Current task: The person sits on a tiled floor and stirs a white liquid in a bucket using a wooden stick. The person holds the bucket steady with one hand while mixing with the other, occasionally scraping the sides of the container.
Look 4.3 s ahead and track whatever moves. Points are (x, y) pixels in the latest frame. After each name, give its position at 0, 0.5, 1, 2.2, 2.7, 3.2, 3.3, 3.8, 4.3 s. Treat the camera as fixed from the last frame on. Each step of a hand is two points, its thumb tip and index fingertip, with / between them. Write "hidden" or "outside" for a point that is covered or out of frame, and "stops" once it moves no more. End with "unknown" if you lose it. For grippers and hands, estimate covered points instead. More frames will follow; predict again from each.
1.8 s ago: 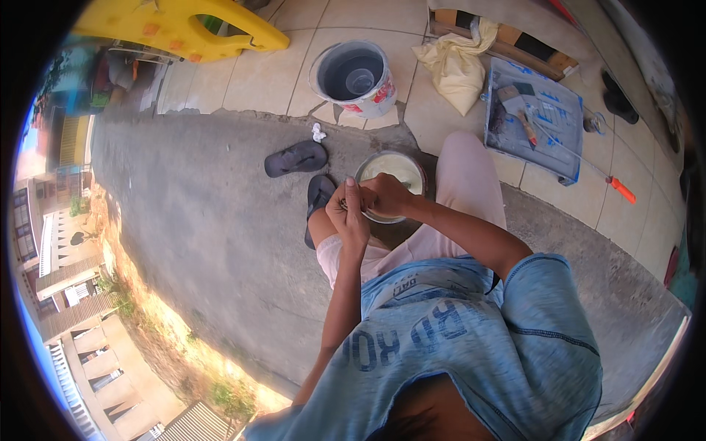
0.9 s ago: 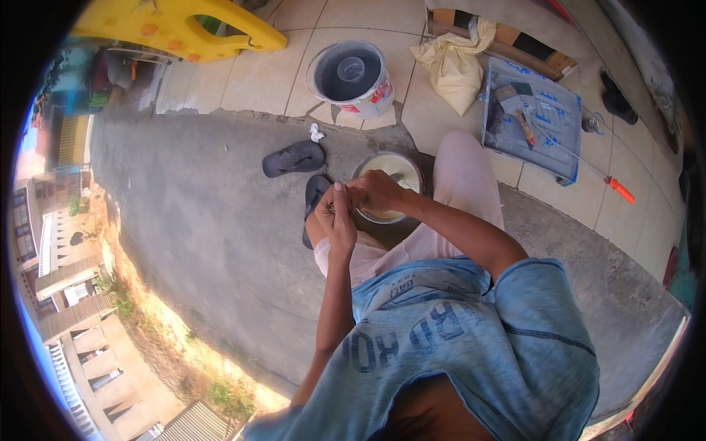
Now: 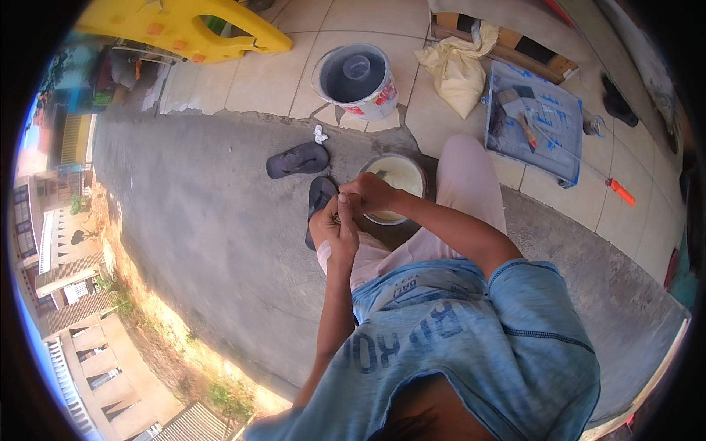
wooden stirring stick: (364, 193) (372, 209) (363, 222) (374, 223) (362, 197) (368, 207) (366, 196) (378, 202) (341, 211)
left hand: (338, 197)/(354, 213) (348, 199)/(368, 216) (340, 211)/(355, 234) (343, 218)/(357, 240) (336, 205)/(354, 222) (348, 190)/(362, 215) (344, 184)/(359, 205) (353, 196)/(366, 219) (329, 194)/(345, 214)
right hand: (343, 208)/(353, 201) (364, 218)/(366, 218) (350, 238)/(353, 232) (355, 234)/(361, 234) (345, 216)/(353, 207) (357, 216)/(362, 215) (355, 207)/(360, 202) (364, 213)/(371, 206) (333, 213)/(339, 215)

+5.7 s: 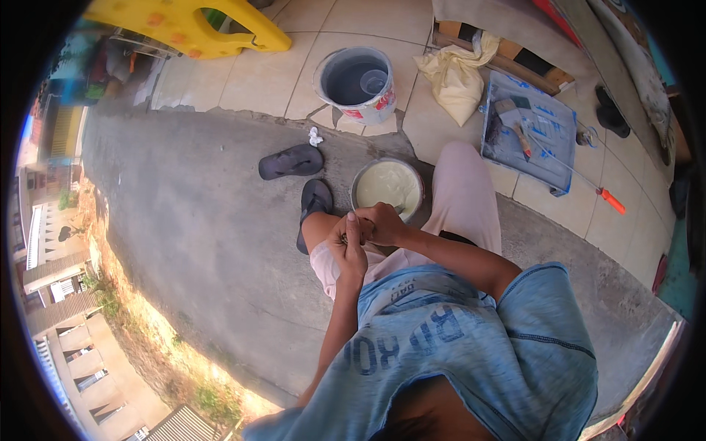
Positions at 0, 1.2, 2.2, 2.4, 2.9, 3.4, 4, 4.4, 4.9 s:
wooden stirring stick: (375, 222) (355, 193) (380, 212) (356, 231) (379, 209) (355, 198) (373, 201) (355, 225) (352, 204)
left hand: (350, 214)/(366, 236) (342, 182)/(357, 203) (365, 210)/(381, 226) (345, 225)/(360, 242) (362, 201)/(374, 221) (336, 198)/(354, 213) (349, 194)/(368, 212) (347, 205)/(363, 227) (325, 204)/(343, 220)
right hand: (355, 230)/(364, 227) (337, 197)/(343, 192) (363, 220)/(373, 213) (345, 234)/(355, 234) (359, 211)/(366, 209) (335, 207)/(349, 204) (354, 213)/(362, 208) (344, 228)/(350, 227) (333, 218)/(341, 211)

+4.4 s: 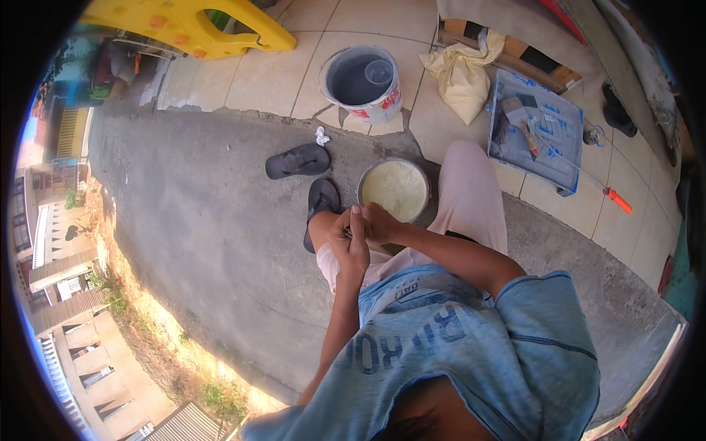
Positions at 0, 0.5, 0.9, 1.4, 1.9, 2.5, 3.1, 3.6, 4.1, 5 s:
wooden stirring stick: (362, 225) (358, 204) (374, 212) (361, 220) (368, 193) (382, 196) (384, 200) (366, 229) (350, 224) (380, 197)
left hand: (353, 206)/(369, 227) (331, 205)/(350, 221) (361, 193)/(376, 217) (348, 209)/(363, 231) (346, 196)/(363, 213) (359, 191)/(376, 209) (362, 194)/(377, 215) (354, 212)/(370, 233) (343, 208)/(359, 226) (360, 197)/(375, 215)
right hand: (351, 228)/(356, 227) (339, 217)/(347, 211) (360, 215)/(364, 216) (346, 228)/(350, 227) (348, 207)/(359, 202) (359, 209)/(370, 207) (363, 211)/(371, 209) (357, 233)/(361, 235) (344, 229)/(350, 224) (358, 209)/(368, 207)

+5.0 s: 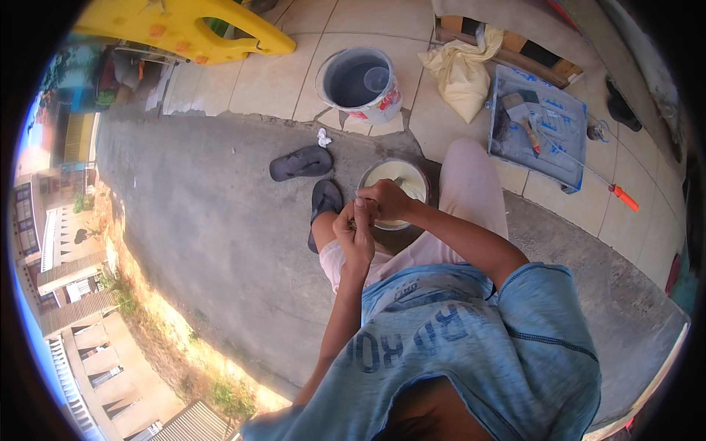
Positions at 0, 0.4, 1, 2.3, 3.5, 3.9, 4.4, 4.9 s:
wooden stirring stick: (378, 198) (374, 225) (387, 215) (379, 226) (343, 204) (388, 217) (356, 194) (358, 223)
left hand: (356, 200)/(372, 217) (359, 208)/(375, 229) (363, 216)/(380, 233) (368, 212)/(381, 232) (338, 190)/(348, 202) (380, 211)/(382, 230) (352, 182)/(359, 197) (353, 209)/(358, 226)
right hand: (358, 210)/(368, 208) (356, 228)/(361, 224) (368, 224)/(380, 217) (363, 226)/(369, 227) (334, 202)/(339, 199) (372, 216)/(381, 215) (343, 193)/(347, 189) (344, 222)/(353, 222)

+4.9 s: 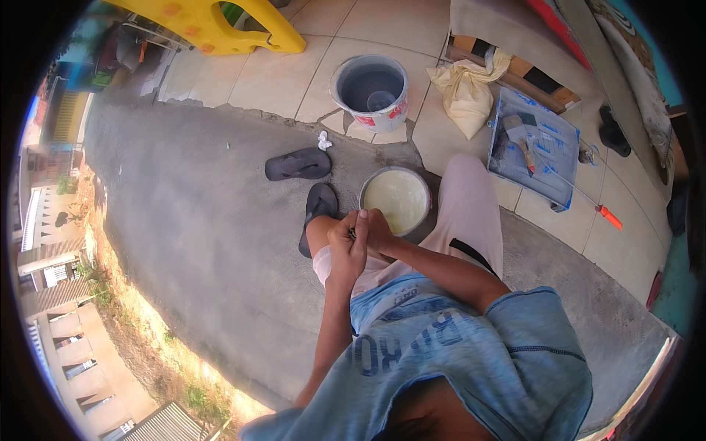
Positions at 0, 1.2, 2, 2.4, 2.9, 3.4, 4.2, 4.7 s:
wooden stirring stick: (362, 228) (392, 206) (399, 215) (401, 220) (408, 225) (437, 193) (438, 205) (438, 204)
left hand: (363, 213)/(365, 230) (395, 191)/(396, 208) (411, 208)/(409, 213) (421, 216)/(413, 221) (468, 260)/(455, 221) (387, 225)/(364, 215) (398, 231)/(362, 213) (395, 230)/(360, 211)
right hand: (346, 227)/(354, 227) (378, 204)/(383, 205) (385, 214)/(396, 214) (390, 213)/(401, 213) (422, 218)/(432, 216) (428, 187)/(434, 189) (425, 199)/(430, 201) (424, 202)/(429, 205)

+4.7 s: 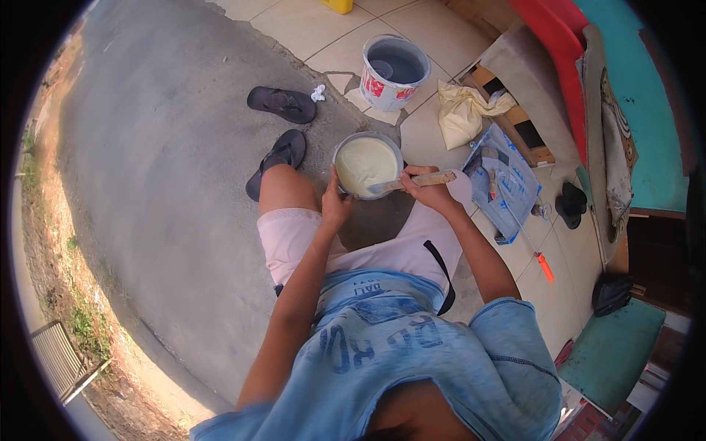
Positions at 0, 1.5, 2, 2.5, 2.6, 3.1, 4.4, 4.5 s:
wooden stirring stick: (414, 182) (403, 182) (407, 181) (399, 183) (405, 177) (409, 182) (411, 175) (410, 173)

